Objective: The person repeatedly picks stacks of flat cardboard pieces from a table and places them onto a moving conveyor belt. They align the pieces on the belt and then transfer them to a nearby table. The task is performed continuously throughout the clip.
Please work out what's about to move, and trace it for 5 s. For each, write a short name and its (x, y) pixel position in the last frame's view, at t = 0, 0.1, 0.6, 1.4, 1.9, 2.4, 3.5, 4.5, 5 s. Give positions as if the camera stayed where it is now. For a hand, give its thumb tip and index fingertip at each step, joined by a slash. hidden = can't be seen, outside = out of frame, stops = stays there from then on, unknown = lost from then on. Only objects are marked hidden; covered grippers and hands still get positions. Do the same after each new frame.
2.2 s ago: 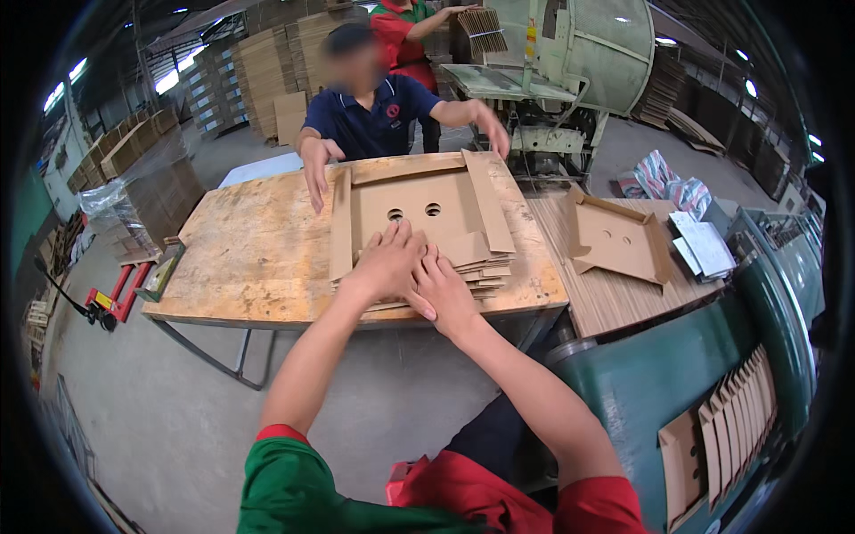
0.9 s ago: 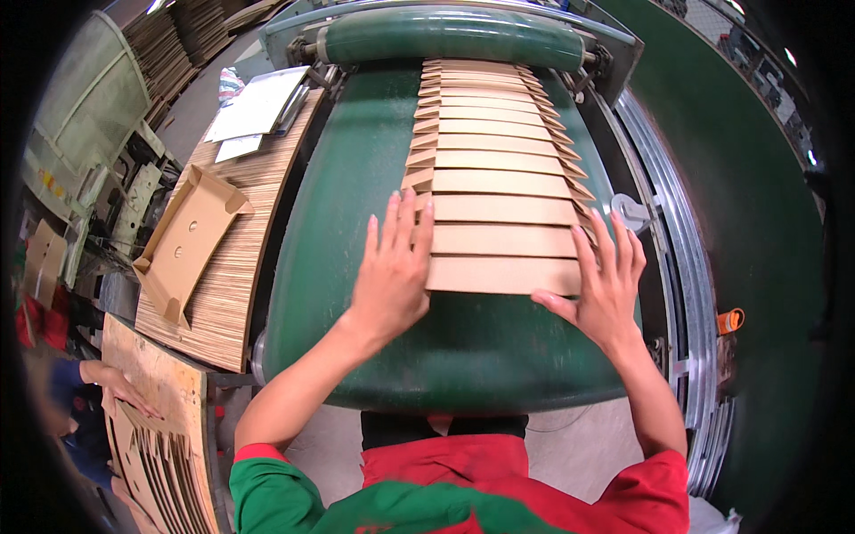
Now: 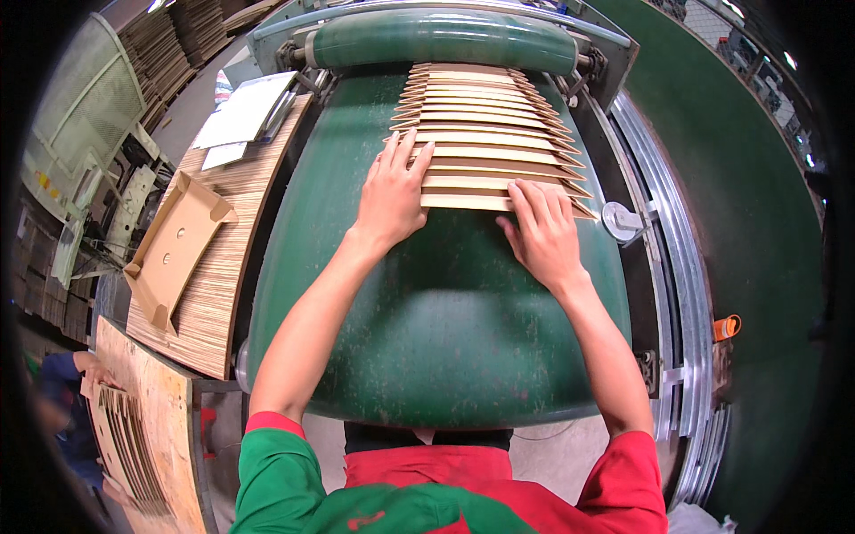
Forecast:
stack of folded cardboard trays: (488, 167) (486, 171) (479, 175) (469, 201) (470, 210) (464, 233) (408, 466) (416, 348) (412, 380)
left hand: (411, 206)/(430, 143) (410, 212)/(426, 147) (471, 201)/(474, 175) (476, 237)/(476, 228) (473, 252)/(475, 236) (476, 281)/(479, 255) (465, 480)/(466, 449) (521, 375)/(493, 217) (390, 395)/(365, 257)
right hand: (503, 223)/(515, 183) (512, 215)/(510, 189) (509, 223)/(507, 212) (481, 195)/(492, 166) (454, 171)/(484, 144) (443, 177)/(486, 166) (419, 370)/(487, 318) (507, 316)/(475, 195) (502, 362)/(499, 246)

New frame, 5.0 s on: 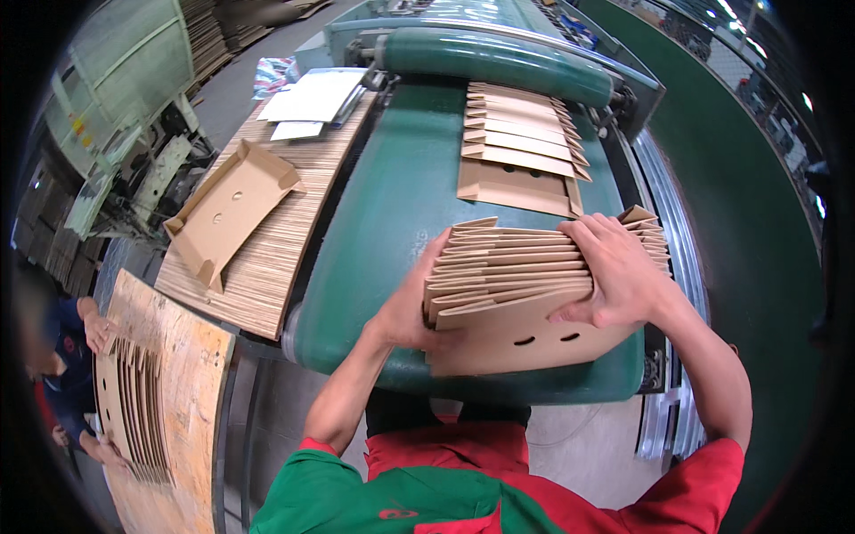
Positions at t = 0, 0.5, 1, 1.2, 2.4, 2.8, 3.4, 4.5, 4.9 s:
stack of folded cardboard trays: (537, 291) (528, 271) (283, 183) (81, 270) (107, 368) (100, 399) hidden (82, 153) (82, 153)
stack of folded cardboard trays: (521, 154) (521, 154) (521, 154) (521, 154) (521, 154) (521, 154) (525, 197) (529, 190) (530, 200)
left hand: (467, 346)/(454, 229) (484, 314)/(455, 226) unknown
right hand: (560, 320)/(562, 229) (550, 296)/(542, 206) (194, 251)/(201, 176) (34, 262)/(52, 234) (148, 424)/(159, 415) (567, 291)/(602, 246) (583, 249)/(617, 217) (601, 227)/(611, 218) (603, 243)/(614, 231)

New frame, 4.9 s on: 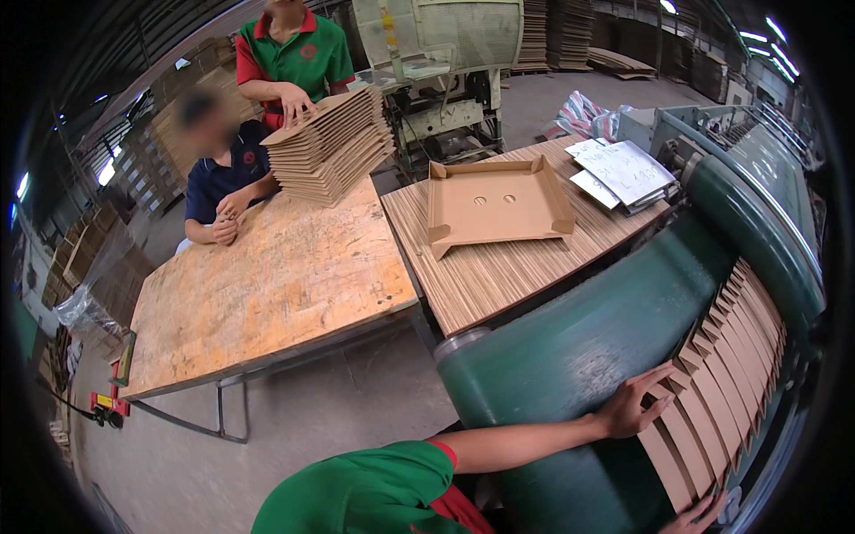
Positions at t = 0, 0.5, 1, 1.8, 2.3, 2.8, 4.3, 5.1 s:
stack of folded cardboard trays: (708, 407) (705, 413) (695, 421) (690, 434) (709, 412) (704, 418) (678, 450) (700, 442)
right hand: (713, 492)/(727, 488) (714, 492)/(725, 486) (708, 501)/(717, 494) (698, 511)/(712, 507) (720, 494)/(733, 487) (712, 500)/(727, 491) (684, 529)/(701, 520) (628, 500)/(689, 492)

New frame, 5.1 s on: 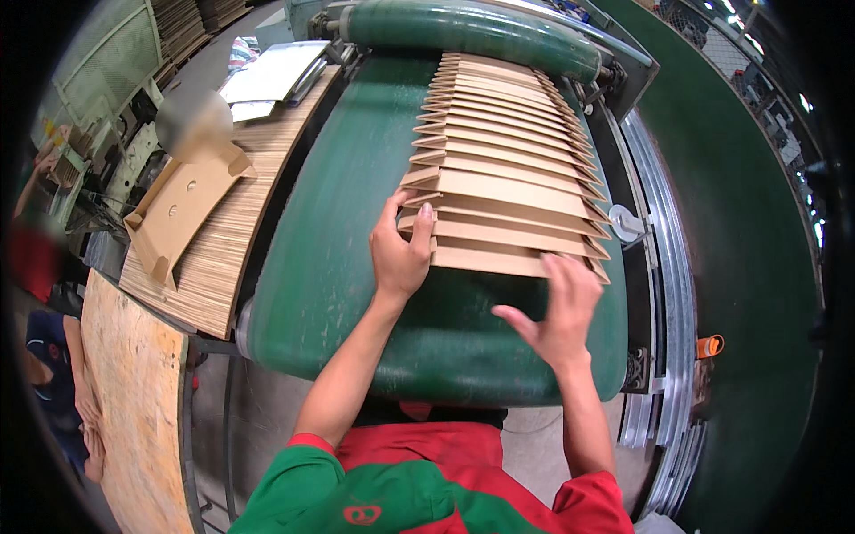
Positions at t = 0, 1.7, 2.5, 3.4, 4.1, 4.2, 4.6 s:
stack of folded cardboard trays: (505, 214) (486, 274) (487, 254) (490, 324) (457, 346) (389, 393) (69, 401)
left hand: (425, 209)/(412, 194) (487, 321)/(493, 285) (505, 303)/(508, 264) (489, 307)/(517, 200) (477, 335)/(491, 247) (440, 347)/(442, 282) (114, 413)/(81, 377)
right hand: (499, 308)/(549, 255) (492, 218)/(522, 221) (483, 191)/(505, 160) (485, 217)/(511, 213) (528, 333)/(522, 233) (499, 348)/(473, 253) (259, 446)/(208, 433)

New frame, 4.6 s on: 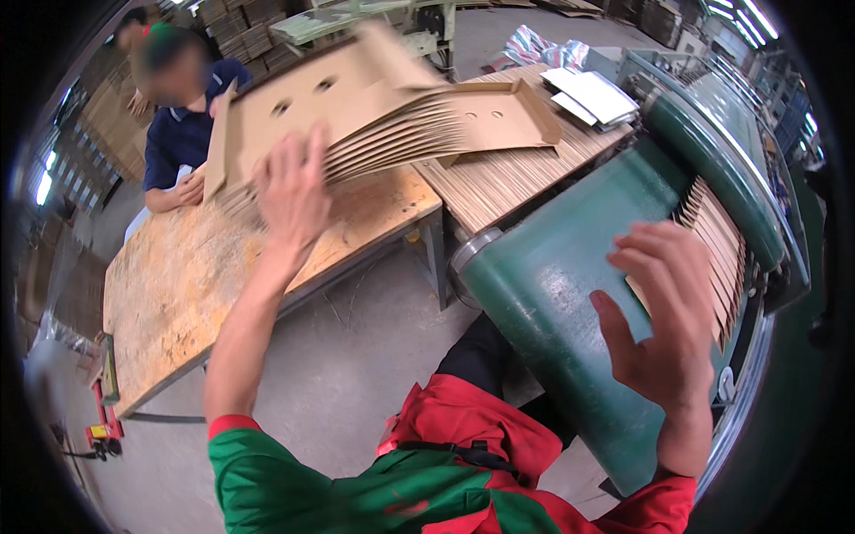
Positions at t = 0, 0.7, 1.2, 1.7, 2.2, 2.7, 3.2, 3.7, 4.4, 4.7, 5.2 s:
stack of folded cardboard trays: (334, 120) (291, 138) (289, 164) stops
stack of folded cardboard trays: (705, 254) (679, 296) (683, 291) (672, 293) (673, 298) (675, 304) (696, 338) (667, 303) (663, 330) stops
left hand: (307, 181)/(324, 126) (267, 177)/(271, 129) (600, 289)/(626, 249) (628, 289)/(645, 263) (617, 291)/(640, 266) (639, 316)/(670, 272) (661, 376)/(698, 340) (642, 335)/(672, 293) (598, 328)/(647, 298) (602, 332)/(649, 302) (602, 335)/(650, 302)
right hand: (608, 298)/(621, 263) (663, 344)/(686, 318) (682, 324)/(687, 320) (657, 333)/(670, 325) (664, 343)/(685, 327) (663, 340)/(678, 332) (671, 333)/(678, 323) (654, 349)/(672, 339) (643, 385)/(673, 360) stops

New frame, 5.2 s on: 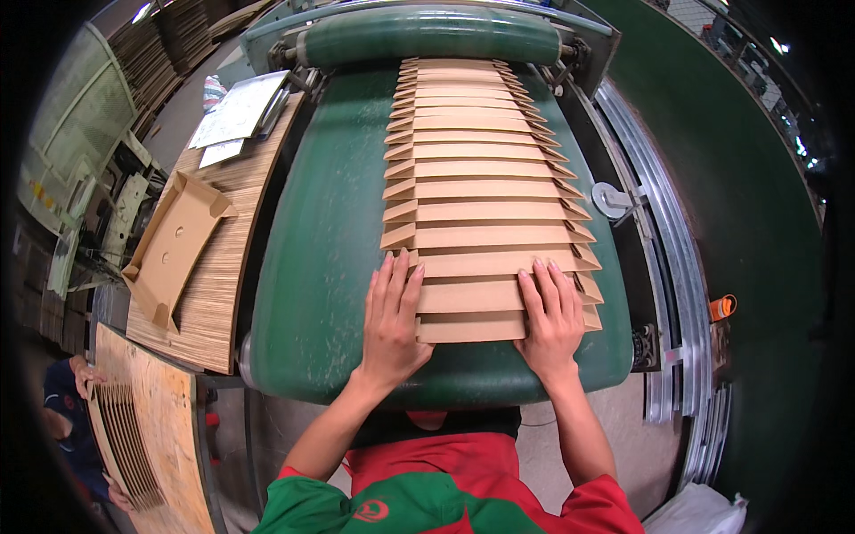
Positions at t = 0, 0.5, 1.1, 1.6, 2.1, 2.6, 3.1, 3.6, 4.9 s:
stack of folded cardboard trays: (488, 247) (489, 245) (481, 241) (480, 242) (479, 249) (476, 244) (476, 267) (476, 278) (471, 320)
right hand: (524, 313)/(524, 272) (529, 314)/(523, 271) (521, 310)/(514, 267) (521, 309)/(515, 267) (481, 272)/(496, 214) (465, 151)/(464, 148) (467, 177)/(464, 164) (507, 356)/(507, 325) (456, 276)/(495, 268)

